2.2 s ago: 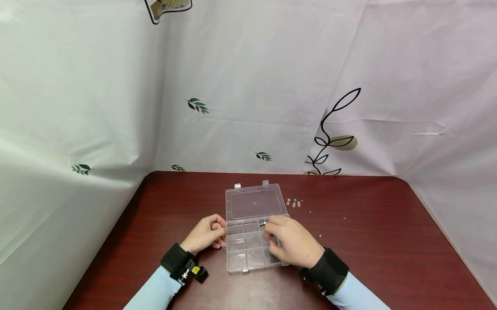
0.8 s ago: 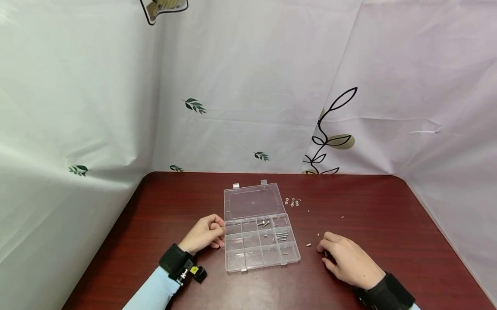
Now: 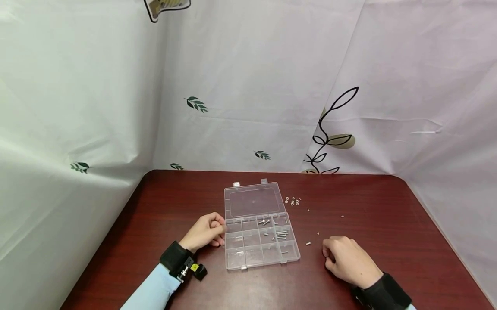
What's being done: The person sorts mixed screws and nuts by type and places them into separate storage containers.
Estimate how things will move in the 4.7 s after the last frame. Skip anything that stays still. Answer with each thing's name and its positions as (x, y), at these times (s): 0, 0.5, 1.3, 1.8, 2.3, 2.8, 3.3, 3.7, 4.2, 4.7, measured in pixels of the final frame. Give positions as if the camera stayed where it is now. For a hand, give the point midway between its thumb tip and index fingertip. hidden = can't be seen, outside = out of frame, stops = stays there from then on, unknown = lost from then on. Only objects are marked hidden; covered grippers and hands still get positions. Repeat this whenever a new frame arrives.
short silver bolt: (308, 243) (308, 243) (308, 243) (308, 243) (308, 243) hidden hidden hidden (293, 236) (271, 234)
right hand: (332, 262) (314, 248) (284, 232) (303, 240) (311, 249) (316, 252) (322, 250) (318, 248) (298, 241) (273, 237)

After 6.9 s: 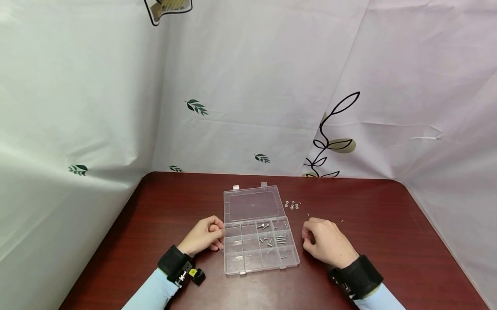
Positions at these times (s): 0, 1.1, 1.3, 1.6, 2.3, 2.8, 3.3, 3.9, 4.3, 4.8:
right hand: (311, 244) (273, 253) (285, 241) (306, 227) (343, 224) (347, 231) (329, 239) (292, 256) (284, 260) (277, 252)

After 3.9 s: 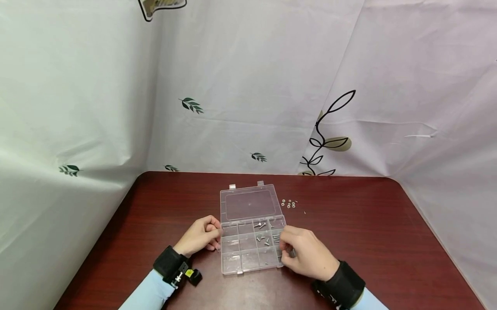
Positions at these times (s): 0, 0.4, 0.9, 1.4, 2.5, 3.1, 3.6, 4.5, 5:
right hand: (289, 255) (281, 259) (274, 251) (296, 231) (310, 215) (309, 215) (309, 230) (267, 255) (278, 232)

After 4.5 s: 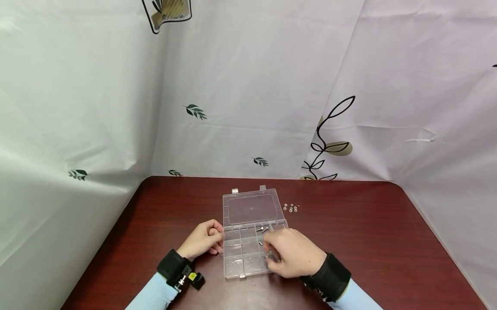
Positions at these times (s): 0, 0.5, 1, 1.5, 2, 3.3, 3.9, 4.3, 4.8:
right hand: (270, 258) (280, 235) (304, 209) (303, 207) (304, 207) (296, 229) (270, 242) (291, 216) (299, 215)

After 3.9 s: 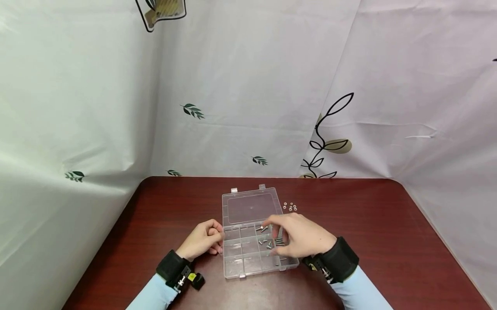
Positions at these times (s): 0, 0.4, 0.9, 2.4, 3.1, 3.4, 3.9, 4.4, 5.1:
right hand: (269, 241) (290, 215) (299, 214) (289, 225) (246, 245) (257, 233) (292, 211) (296, 209) (306, 223)

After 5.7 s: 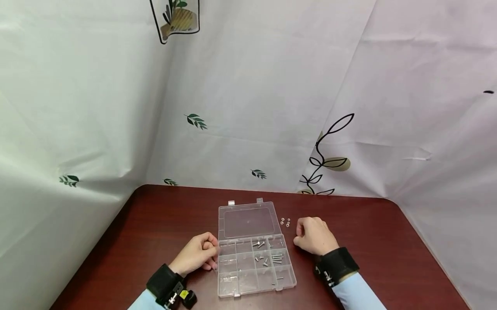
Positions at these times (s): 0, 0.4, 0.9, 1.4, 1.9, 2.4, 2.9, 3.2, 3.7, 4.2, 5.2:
small silver nut: (289, 220) (289, 220) (289, 220) (289, 220) (289, 220) (289, 220) (296, 223) hidden hidden hidden (242, 263)
right hand: (302, 240) (273, 248) (255, 257) (248, 252) (284, 224) (291, 222) (300, 226) (305, 231) (290, 237) (255, 257) (278, 225)

